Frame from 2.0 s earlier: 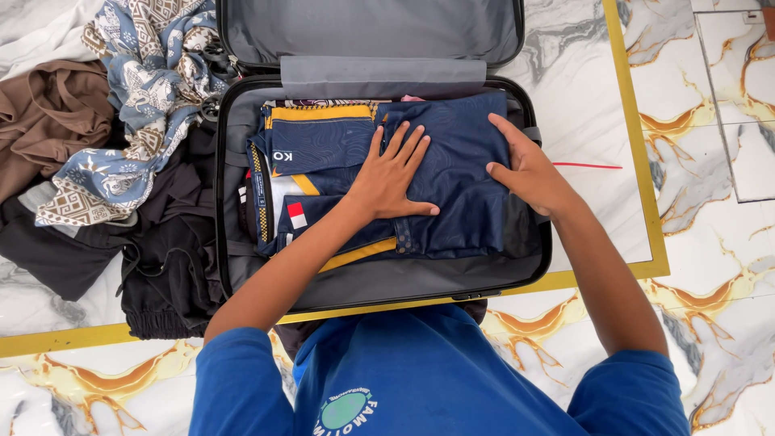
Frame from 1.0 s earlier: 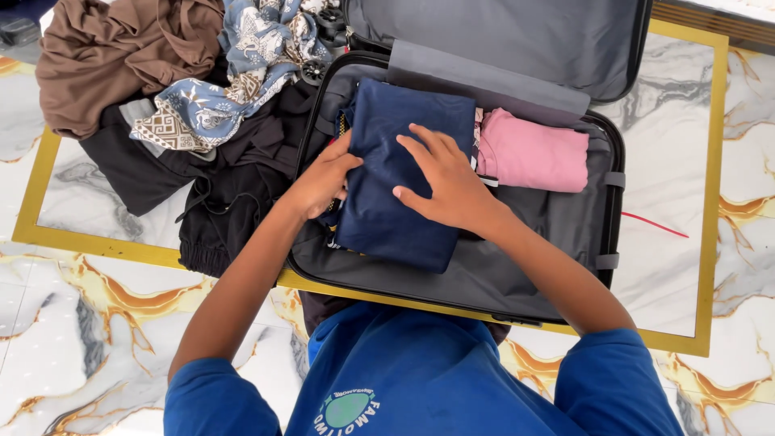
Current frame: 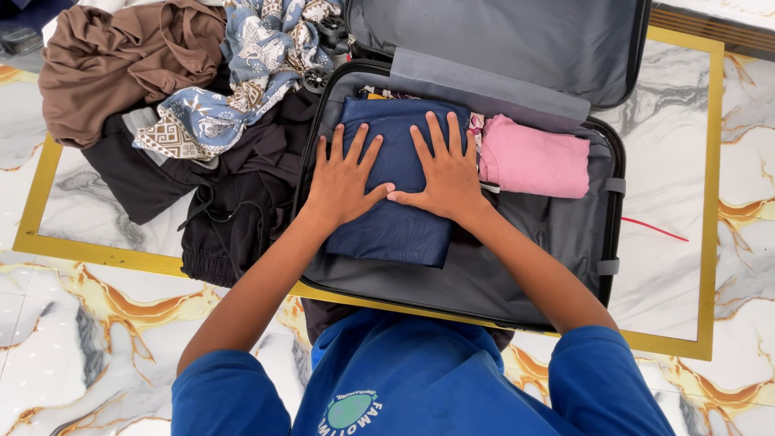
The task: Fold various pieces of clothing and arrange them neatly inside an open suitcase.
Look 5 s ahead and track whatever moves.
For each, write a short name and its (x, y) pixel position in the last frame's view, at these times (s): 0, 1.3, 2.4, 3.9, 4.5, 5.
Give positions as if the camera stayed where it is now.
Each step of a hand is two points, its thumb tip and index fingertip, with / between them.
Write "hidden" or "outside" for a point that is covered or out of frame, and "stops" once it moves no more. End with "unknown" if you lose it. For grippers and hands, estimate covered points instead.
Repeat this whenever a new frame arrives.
navy jersey with yellow trim: (395, 182) (398, 172) (399, 175) (411, 156) (417, 141) (417, 138)
left hand: (390, 187)/(377, 136) (395, 150)/(384, 101) (398, 155)/(386, 104) (373, 245)/(381, 181) (380, 110)/(354, 125) (380, 104)/(383, 77)
right hand: (391, 197)/(416, 129) (415, 163)/(435, 107) (439, 199)/(445, 111) (455, 185)/(450, 173) (458, 134)/(464, 122) (464, 117)/(477, 97)

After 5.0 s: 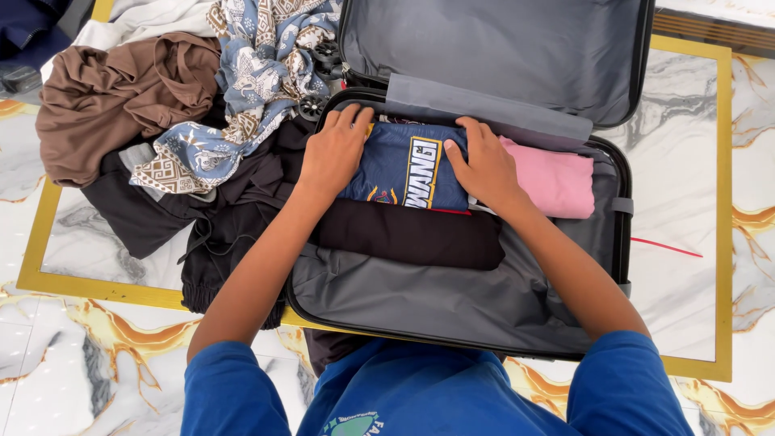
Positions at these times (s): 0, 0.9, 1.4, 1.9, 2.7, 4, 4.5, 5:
navy jersey with yellow trim: (404, 166) (409, 158) (407, 188) (406, 195) (409, 201) (415, 144) stops
left hand: (365, 136)/(367, 110) (381, 137)/(368, 121) (357, 228)/(368, 208) (357, 229)/(360, 218) (388, 243)/(378, 163) (373, 135)/(366, 90) (423, 170)/(430, 125) (427, 171)/(418, 119)
right hand: (449, 144)/(461, 122) (456, 137)/(464, 120) (458, 238)/(443, 220) (454, 244)/(432, 227) (434, 240)/(449, 182) (462, 150)/(472, 122) (416, 164)/(425, 129) (407, 169)/(419, 121)

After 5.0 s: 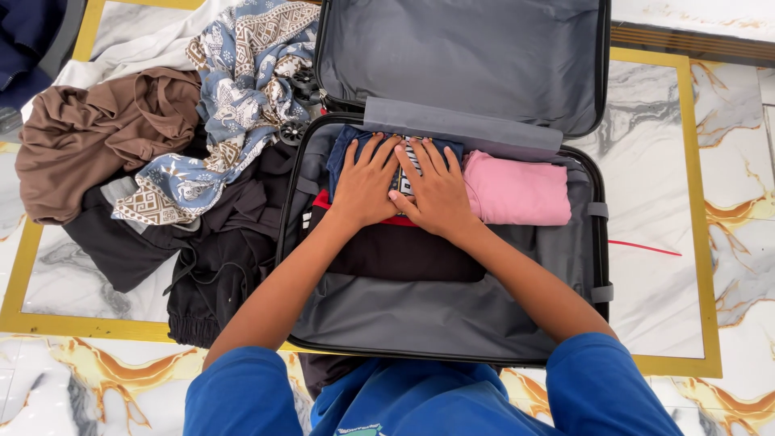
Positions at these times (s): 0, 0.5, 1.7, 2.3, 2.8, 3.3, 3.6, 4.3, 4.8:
left hand: (413, 194)/(401, 144) (410, 192)/(392, 138) (399, 195)/(385, 142) (404, 201)/(354, 141) (402, 182)/(402, 152) (409, 187)/(395, 145) (404, 187)/(381, 141) (416, 207)/(415, 161) (418, 207)/(416, 160)
right hand: (393, 194)/(401, 147) (394, 194)/(406, 151) (389, 194)/(397, 153) (419, 202)/(438, 156) (407, 192)/(404, 155) (415, 201)/(428, 158) (422, 206)/(436, 158) stops

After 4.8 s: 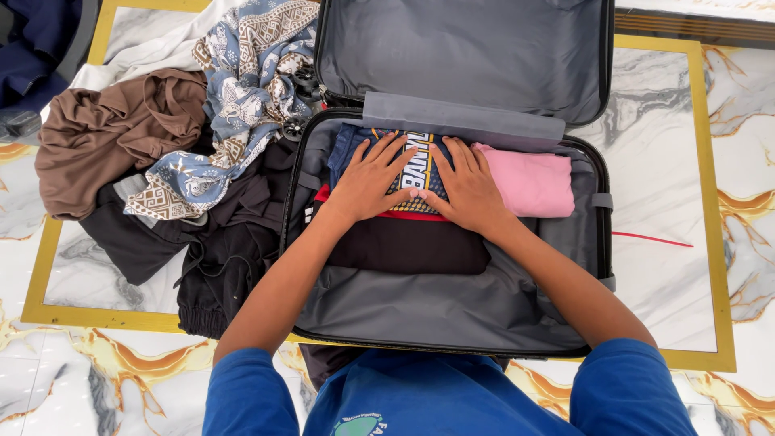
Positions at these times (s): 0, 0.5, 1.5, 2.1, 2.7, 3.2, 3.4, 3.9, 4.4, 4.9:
navy jersey with yellow trim: (401, 170) (400, 169) (386, 166) (411, 155) stops
brown garment: (117, 133) (117, 133) (117, 133) (117, 133) (120, 137) (111, 136) (104, 134) (152, 133) (265, 151) (385, 171)
left hand: (418, 193)/(415, 147) (417, 191)/(414, 146) (371, 168)/(362, 140) (230, 168)/(223, 159) (191, 147)/(150, 132) (151, 130)/(152, 132) (154, 132)/(153, 132) (216, 130)/(199, 123) (314, 150)/(298, 126) (463, 244)/(461, 221)
right hand: (421, 194)/(434, 146) (421, 193)/(430, 146) (411, 196)/(412, 153) (282, 197)/(270, 181) (186, 141)/(177, 115) (185, 124)/(191, 121) (192, 85)/(188, 91) (250, 102)/(242, 96) (390, 90)/(377, 87) (545, 130)/(527, 113)

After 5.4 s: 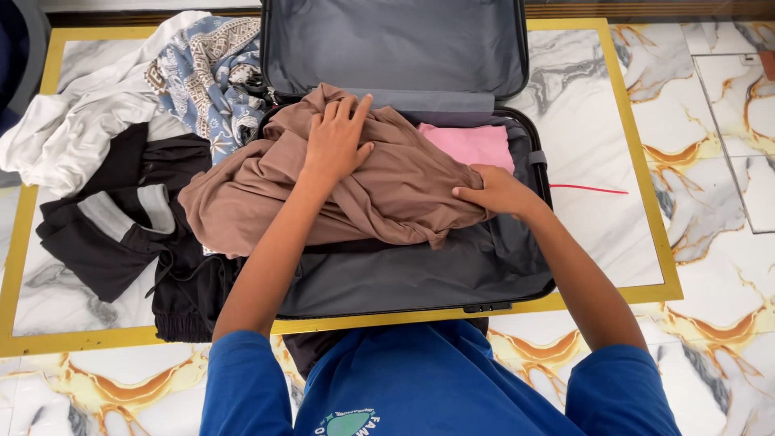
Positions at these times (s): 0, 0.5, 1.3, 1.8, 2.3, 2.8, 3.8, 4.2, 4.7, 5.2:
brown garment: (351, 182) (406, 180) (427, 181) (429, 191) (426, 199) (419, 197) (420, 183) stops
left hand: (370, 144)/(368, 97) (411, 92)/(413, 80) (418, 150)/(433, 105) (428, 126)/(442, 107) (444, 149)/(418, 108) (402, 156)/(397, 136) (429, 117)/(425, 101) (418, 95)/(411, 86) (411, 77)/(396, 70) (393, 71)/(388, 72)
right hand: (456, 192)/(457, 179) (524, 211)/(503, 194) (490, 141)/(513, 116) (533, 115)/(540, 111) (469, 140)/(462, 100) (456, 109)/(452, 109) (451, 93)/(455, 94) (465, 98)/(468, 85) (484, 84)/(480, 78) (489, 85)/(491, 75)

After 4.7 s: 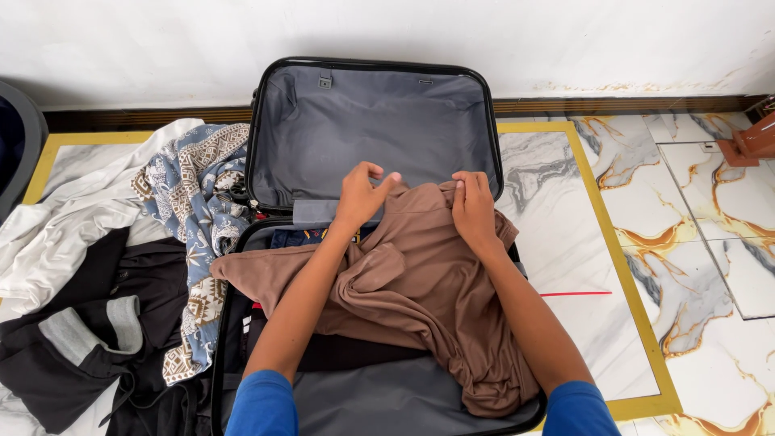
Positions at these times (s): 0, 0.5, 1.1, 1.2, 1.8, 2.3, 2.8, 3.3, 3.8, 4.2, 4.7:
brown garment: (403, 283) (403, 280) (398, 284) (394, 279) (396, 267) (387, 288) (376, 290) (384, 298) (400, 306) (404, 313) (408, 308)
left hand: (391, 175)/(377, 168) (374, 170)/(370, 170) (379, 201)/(376, 193) (374, 216)/(371, 206) (325, 251)/(322, 245) (287, 277)/(274, 248) (251, 252)/(243, 250) (257, 238)/(249, 236) (385, 240)/(380, 222) (423, 215)/(425, 214) (460, 212)/(462, 210)
right hand: (461, 182)/(457, 176) (466, 181)/(467, 172) (429, 195)/(428, 190) (413, 204)/(414, 196) (345, 339)/(337, 324) (335, 259)/(326, 247) (347, 220)/(350, 217) (406, 187)/(413, 183) (454, 208)/(453, 201) (509, 200)/(504, 192) (543, 209)/(531, 205)

